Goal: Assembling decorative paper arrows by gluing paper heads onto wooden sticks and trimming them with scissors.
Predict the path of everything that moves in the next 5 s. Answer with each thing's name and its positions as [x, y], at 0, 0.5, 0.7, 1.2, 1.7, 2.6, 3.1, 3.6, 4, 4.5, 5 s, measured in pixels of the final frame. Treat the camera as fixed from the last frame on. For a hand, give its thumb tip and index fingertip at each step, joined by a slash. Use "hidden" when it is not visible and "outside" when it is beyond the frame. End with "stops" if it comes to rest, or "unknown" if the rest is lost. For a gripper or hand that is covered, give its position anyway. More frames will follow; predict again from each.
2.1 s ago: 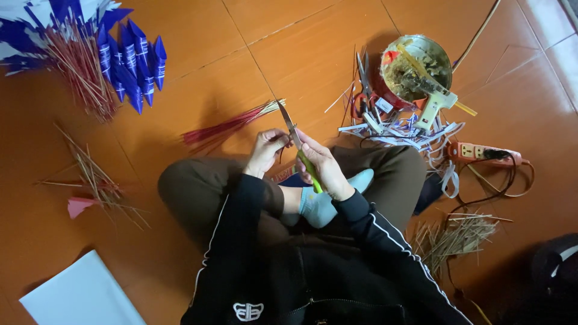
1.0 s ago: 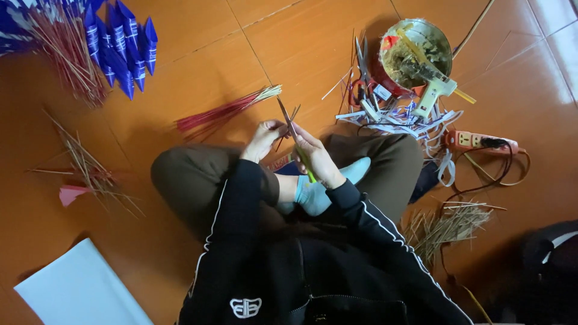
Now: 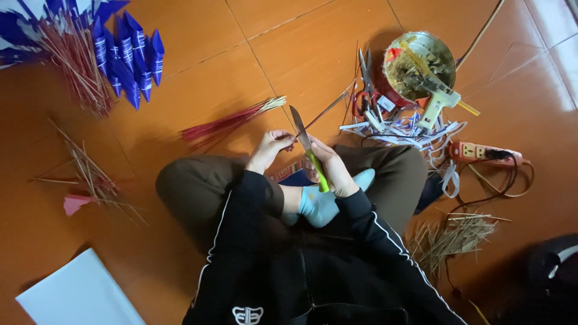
knife with green handle: [309, 150] [305, 153] [305, 151] [305, 151] [295, 157] [301, 142] [348, 118] [314, 133] [305, 144] stops
thin red stick with pale tip: [321, 115] [326, 112] [325, 111] [312, 116] [298, 119] [292, 123] [357, 80] [348, 84] stops
thin red stick with pale tip: hidden hidden hidden hidden hidden hidden hidden [263, 98] [261, 106] [252, 122] [253, 123]
left hand: [295, 137]/[295, 139] [296, 138]/[295, 141] [296, 138]/[295, 141] [293, 136]/[288, 128] [294, 130]/[293, 130] [263, 116]/[258, 113] [254, 124]/[251, 122] [265, 99]/[264, 97] [260, 107]/[262, 104] [242, 106]/[242, 102] [241, 106]/[244, 101]
right hand: [312, 143]/[303, 131] [310, 145]/[301, 133] [309, 147]/[300, 134] [309, 146]/[301, 134] [297, 150]/[289, 144] [302, 151]/[301, 148] [338, 125]/[344, 120] [303, 135]/[301, 133] [285, 152]/[287, 150] [282, 158]/[286, 154] [281, 159]/[286, 154]

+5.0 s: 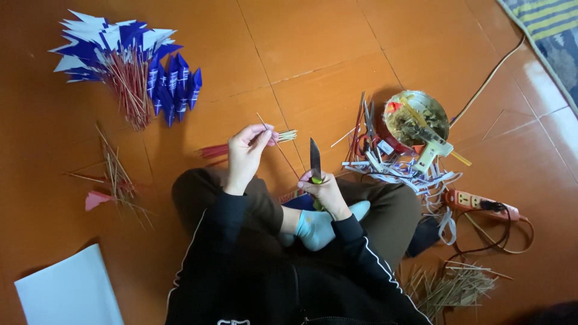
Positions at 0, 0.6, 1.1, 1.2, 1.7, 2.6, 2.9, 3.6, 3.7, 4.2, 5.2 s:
knife with green handle: [316, 175] [326, 168] [363, 161] [364, 159] [357, 163] [365, 158] [357, 160] [344, 155] [344, 155] [333, 166] [328, 169]
thin red stick with pale tip: [278, 146] [303, 164] [357, 131] [360, 122] stops
left hand: [269, 131]/[273, 128] [265, 124]/[264, 117] [268, 149]/[268, 147] [266, 148]/[265, 146] [268, 132]/[268, 130] [275, 145]/[274, 142] [278, 146]/[276, 148] [311, 145]/[313, 145] [321, 145]/[322, 144] [318, 137]/[319, 134] [310, 150]/[312, 146]
right hand: [296, 185]/[301, 181] [319, 178]/[317, 176] [358, 162]/[360, 167] [360, 162]/[360, 164] [347, 167]/[346, 164] [357, 158]/[358, 158] [349, 163]/[350, 157] [329, 155]/[331, 154] [328, 154]/[330, 150] [315, 167]/[317, 161] [335, 163]/[319, 149]

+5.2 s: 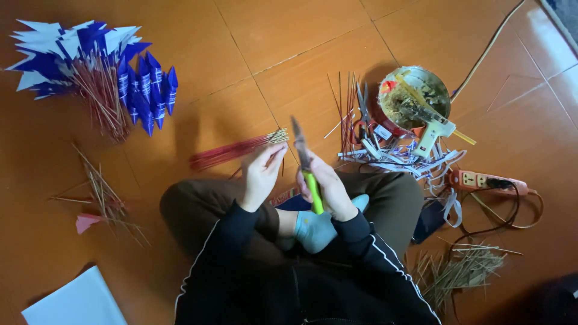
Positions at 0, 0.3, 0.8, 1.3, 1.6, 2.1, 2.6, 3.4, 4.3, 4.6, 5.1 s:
knife with green handle: [306, 167] [302, 173] [306, 176] [307, 186] [308, 188] [322, 195] [332, 202] [329, 203] [319, 200] stops
thin red stick with pale tip: [283, 155] [286, 153] [290, 153] [294, 167] [297, 170] [304, 174] [314, 181] [315, 186] [312, 187] [313, 186] [321, 186]
left hand: [285, 149]/[286, 146] [287, 152]/[288, 152] [290, 155]/[291, 158] [293, 165]/[295, 170] [296, 169]/[299, 172] [299, 171]/[297, 174] [305, 182]/[300, 183] [307, 190]/[305, 189] [304, 189]/[300, 189] [302, 189]/[298, 190] [308, 191]/[303, 193]
right hand: [313, 160]/[296, 147] [308, 166]/[292, 148] [310, 169]/[298, 149] [312, 178]/[300, 166] [313, 181]/[304, 169] [328, 187]/[319, 174] [338, 195]/[324, 193] [338, 197]/[322, 186] [327, 193]/[313, 174] stops

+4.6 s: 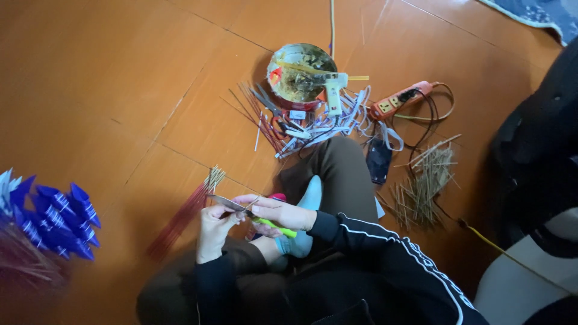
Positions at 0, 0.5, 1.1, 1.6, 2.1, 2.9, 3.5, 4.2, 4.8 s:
knife with green handle: [254, 218] [258, 212] [253, 212] [251, 196] [242, 196] [248, 199] [277, 145] [239, 198] [239, 205]
thin red stick with pale tip: [247, 208] [254, 202] [265, 196] [252, 186] [198, 220] [189, 200] [258, 127] hidden hidden
thin red stick with pale tip: hidden hidden hidden hidden hidden hidden hidden [196, 191] [208, 198]
left hand: [244, 214]/[242, 217] [248, 214]/[245, 218] [250, 213]/[247, 216] [245, 199]/[235, 190] [214, 205]/[211, 207] [185, 197]/[186, 196] [213, 201]/[208, 199] [189, 188]/[185, 186] [211, 197]/[211, 196]
right hand: [255, 208]/[234, 199] [261, 205]/[241, 193] [257, 203]/[238, 191] [252, 190]/[241, 186] [244, 201]/[237, 185] [243, 214]/[248, 212] [276, 152]/[277, 149] [227, 209]/[229, 208] [237, 195]/[218, 182]

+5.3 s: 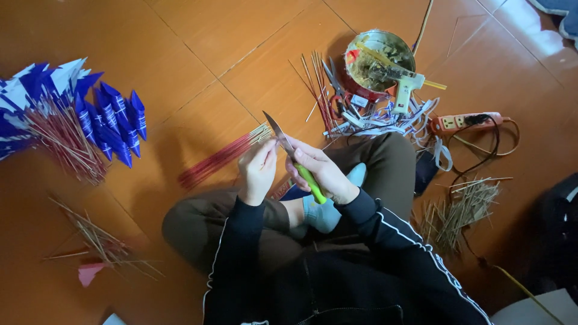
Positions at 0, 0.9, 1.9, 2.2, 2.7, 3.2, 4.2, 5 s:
thin red stick with pale tip: [276, 142] [281, 145] [285, 155] [285, 156] [283, 155] [286, 149] [289, 146] [304, 138]
left hand: [277, 144]/[279, 140] [278, 146]/[283, 143] [283, 153]/[284, 152] [284, 154]/[283, 156] [279, 156]/[278, 157] [277, 157]/[275, 157] [277, 158]/[278, 157] [285, 156]/[282, 158]
right hand: [297, 149]/[281, 133] [296, 150]/[287, 141] [304, 151]/[289, 138] [300, 154]/[285, 141] [300, 154]/[285, 140] [304, 152]/[287, 136] [302, 151]/[284, 151] [292, 151]/[281, 149]

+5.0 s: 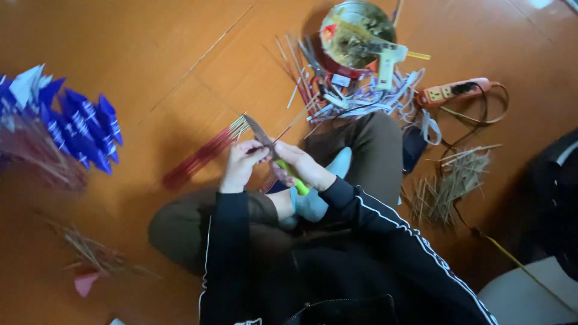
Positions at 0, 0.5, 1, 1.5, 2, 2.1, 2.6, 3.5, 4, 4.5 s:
knife with green handle: [276, 156] [279, 156] [280, 158] [283, 154] [280, 154] [277, 157] [264, 156] [277, 123] [302, 107] [285, 136]
thin red stick with pale tip: [287, 129] [294, 122] [302, 116] [315, 104] [278, 127] [266, 129] [247, 140] [266, 115] [288, 81] hidden
left hand: [270, 149]/[268, 152] [272, 149]/[272, 152] [274, 150]/[274, 154] [274, 151]/[273, 154] [271, 143]/[265, 131] [271, 141]/[266, 134] [252, 143]/[250, 143] [232, 143]/[226, 140] [236, 151]/[229, 147] [238, 121]/[240, 118]
right hand: [276, 145]/[265, 143] [280, 144]/[267, 143] [279, 145]/[268, 148] [280, 138]/[269, 143] [276, 142]/[274, 159] [271, 144]/[270, 163] [259, 154]/[251, 147] [281, 131]/[275, 128] [300, 116]/[304, 110] [275, 146]/[272, 143]

